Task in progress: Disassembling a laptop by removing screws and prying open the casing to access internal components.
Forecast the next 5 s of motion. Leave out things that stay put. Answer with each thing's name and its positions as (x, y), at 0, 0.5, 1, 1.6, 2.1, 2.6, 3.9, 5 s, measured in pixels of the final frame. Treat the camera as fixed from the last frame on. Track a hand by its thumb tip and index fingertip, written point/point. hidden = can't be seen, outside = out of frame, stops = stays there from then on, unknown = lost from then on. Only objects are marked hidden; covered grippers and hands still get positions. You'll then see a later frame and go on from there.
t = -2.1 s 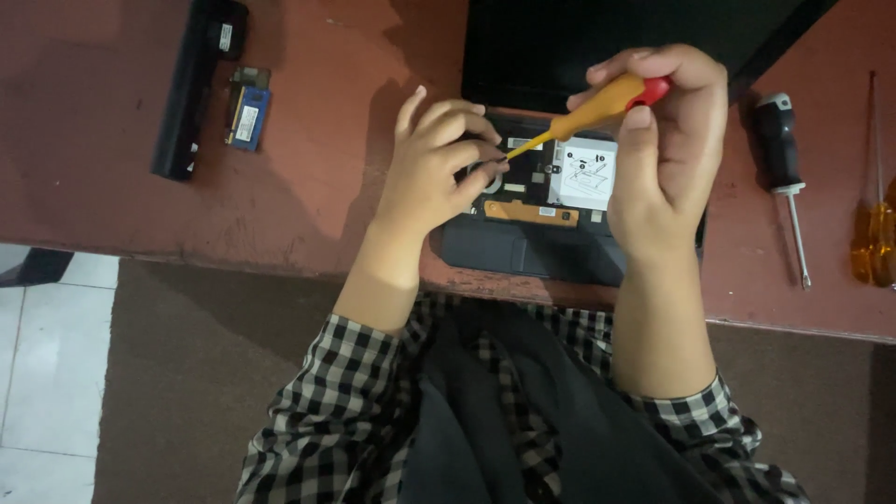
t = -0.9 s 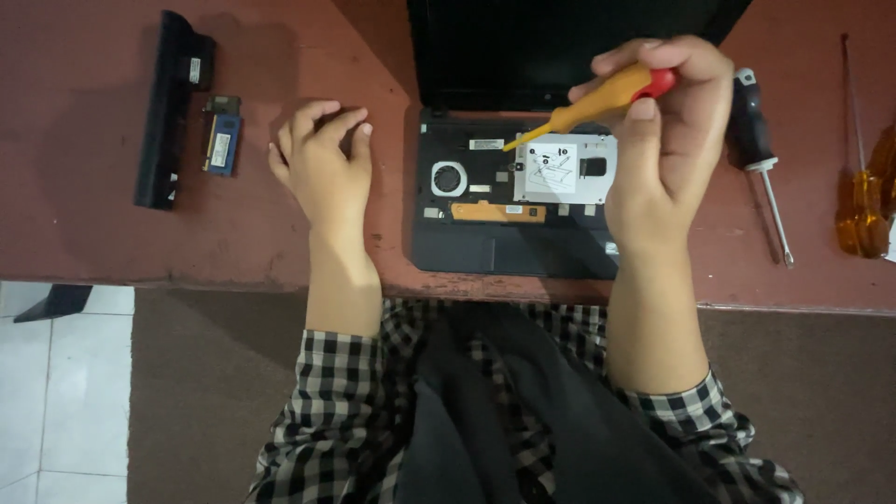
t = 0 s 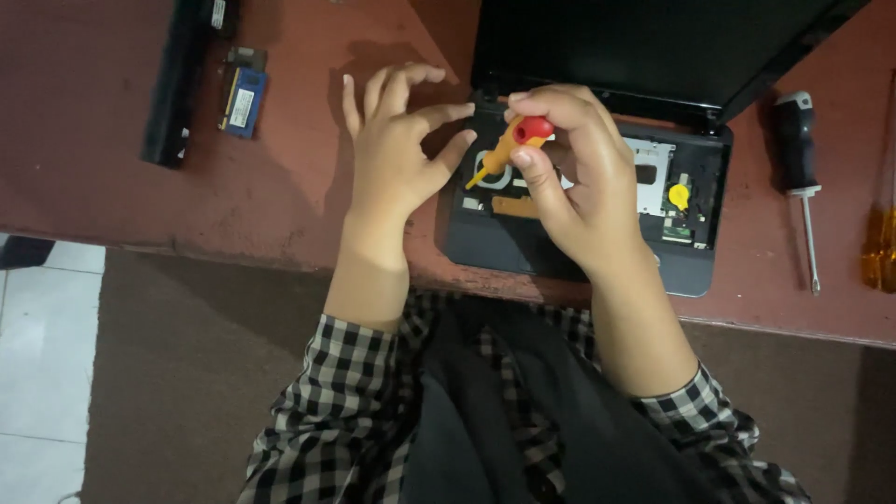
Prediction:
yellow screwdriver with red cap: (507, 148) (487, 151) (473, 158) (478, 149) (483, 151) (478, 152) (482, 155) (489, 153)
left hand: (472, 132)/(472, 116) (469, 129)/(469, 117) (456, 125)/(455, 109) (460, 117)/(456, 103) (405, 90)/(400, 76) (403, 94)/(401, 79) (393, 92)/(396, 86) (387, 90)/(393, 85)
right hand: (522, 146)/(520, 106) (463, 164)/(464, 111) (463, 173)/(461, 178) (476, 141)/(450, 134) (465, 143)/(448, 93) (451, 149)/(454, 155) (481, 143)/(447, 106) (500, 139)/(463, 104)

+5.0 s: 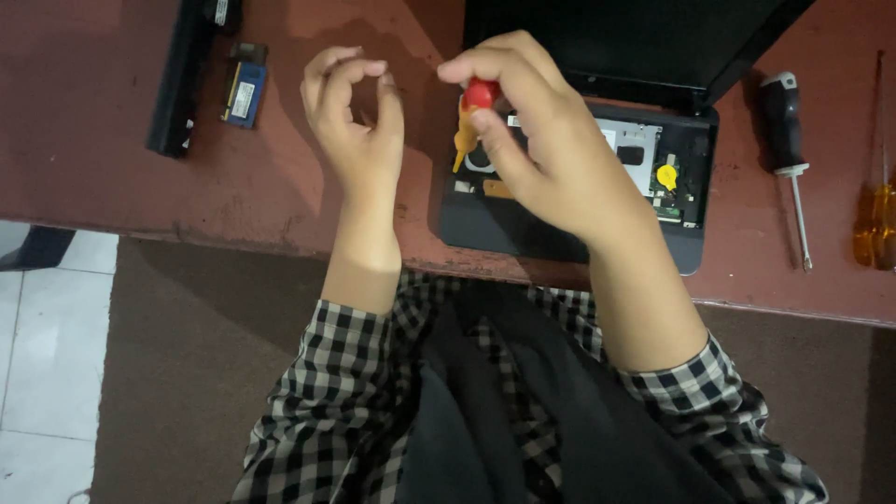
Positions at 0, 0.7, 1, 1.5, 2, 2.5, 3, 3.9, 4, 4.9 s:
yellow screwdriver with red cap: (469, 120) (473, 125) (477, 120) (468, 125) (474, 127) (473, 127) (471, 116) (482, 120) (490, 121) (625, 61)
left hand: (380, 80)/(385, 73) (370, 86)/(378, 67) (406, 96)/(404, 84) (408, 100)/(400, 82) (407, 97)/(395, 78) (405, 96)/(395, 79) (405, 97)/(394, 79) (403, 95)/(384, 72) (404, 92)/(389, 71) (387, 76)/(389, 73)
right hand: (479, 105)/(443, 75) (469, 120)/(457, 100) (494, 95)/(461, 75) (480, 116)/(450, 90) (461, 136)/(454, 99) (465, 118)/(458, 88) (482, 106)/(466, 62) (470, 121)/(470, 78) (493, 115)/(489, 67) (651, 43)/(688, 9)

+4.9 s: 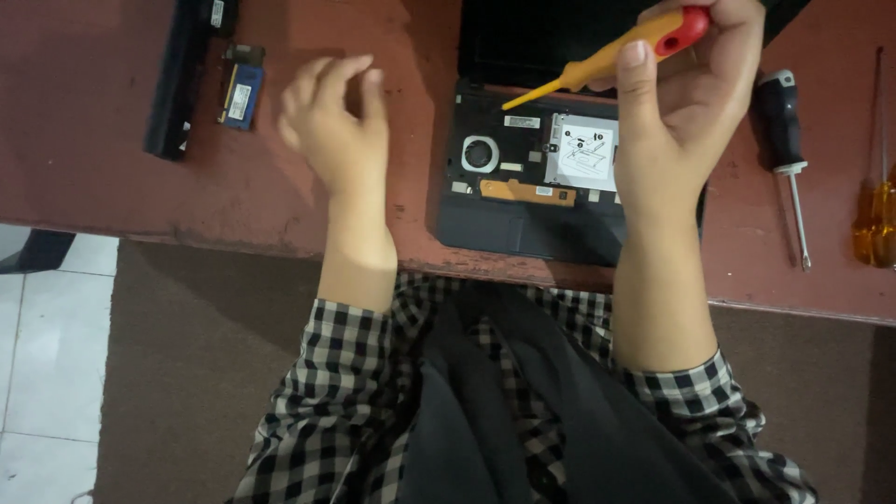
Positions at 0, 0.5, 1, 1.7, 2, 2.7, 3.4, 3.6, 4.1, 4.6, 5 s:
yellow screwdriver with red cap: (613, 59) (579, 113) (551, 116) (526, 131) (529, 129) (545, 123) (544, 131) (549, 123) (544, 128) (540, 129) (546, 125)
left hand: (380, 76)/(382, 72) (387, 97)/(390, 90) (391, 97)/(388, 87) (389, 94)/(387, 87) (388, 90)/(383, 86) (389, 87)/(376, 78) (388, 88)/(374, 78) (390, 88)/(373, 78) (389, 90)/(376, 80) (381, 87)/(376, 80) (363, 107)/(388, 69)
right hand: (639, 41)/(676, 6) (573, 103)/(588, 51) (543, 106)/(555, 68) (530, 136)/(501, 105) (528, 124)/(509, 76) (556, 110)/(539, 93) (552, 106)/(537, 89) (574, 103)/(547, 73) (565, 113)/(535, 88) (563, 116)/(526, 95) (571, 105)/(537, 74)

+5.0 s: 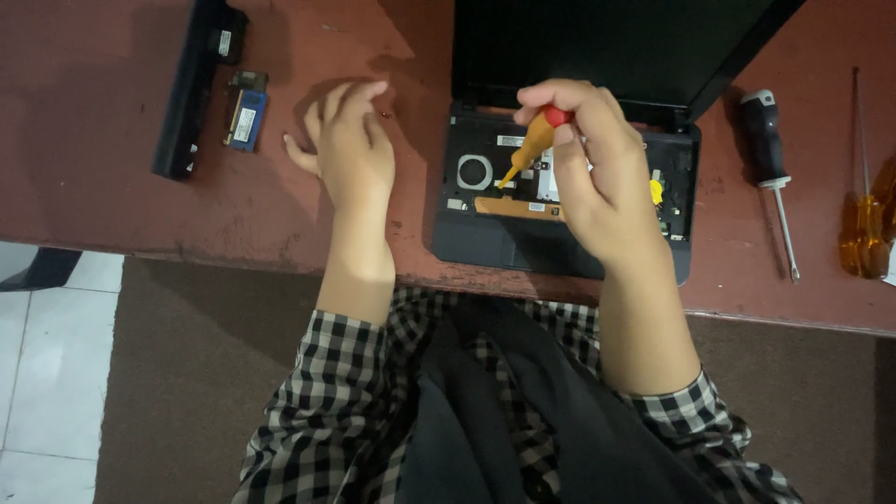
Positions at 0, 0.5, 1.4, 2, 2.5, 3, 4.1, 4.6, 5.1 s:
yellow screwdriver with red cap: (535, 143) (531, 148) (518, 145) (518, 149) (524, 147) (522, 151) (576, 120) (573, 118) (697, 121)
left hand: (365, 126)/(389, 91) (400, 118)/(404, 119) (396, 118)/(397, 105) (395, 117)/(388, 97) (397, 116)/(385, 97) (398, 119)/(386, 98) (456, 142)/(451, 111) (487, 173)/(483, 169) (379, 110)/(375, 111)
right hand: (558, 125)/(526, 96) (533, 137)/(526, 94) (531, 133)/(512, 100) (538, 137)/(516, 112) (540, 136)/(523, 112) (519, 141)/(517, 109) (592, 113)/(611, 86) (597, 108)/(622, 78) (722, 98)/(771, 72)

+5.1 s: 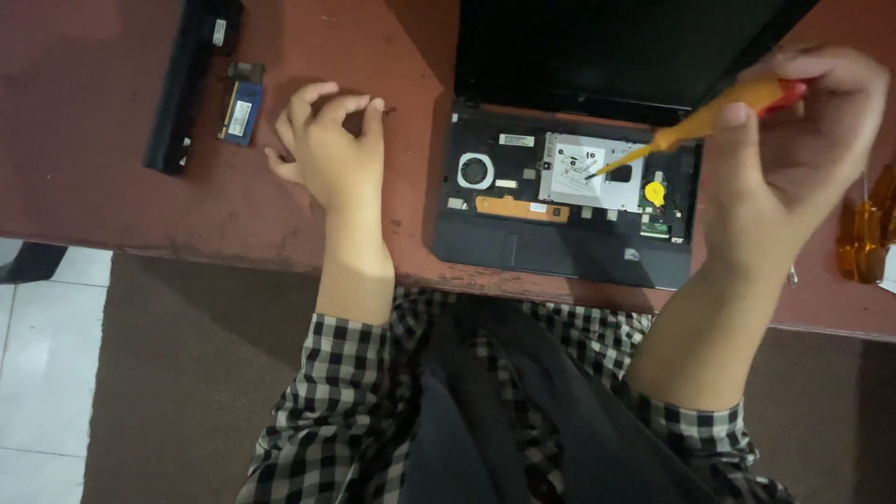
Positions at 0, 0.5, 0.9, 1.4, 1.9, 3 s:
yellow screwdriver with red cap: (707, 122) (710, 153) (664, 151) (660, 150) (610, 173) (642, 167)
right hand: (735, 99)/(785, 73) (719, 136)/(740, 100) (669, 136)/(688, 110) (658, 136)/(681, 109) (608, 177)/(600, 141) (682, 147)/(645, 131)

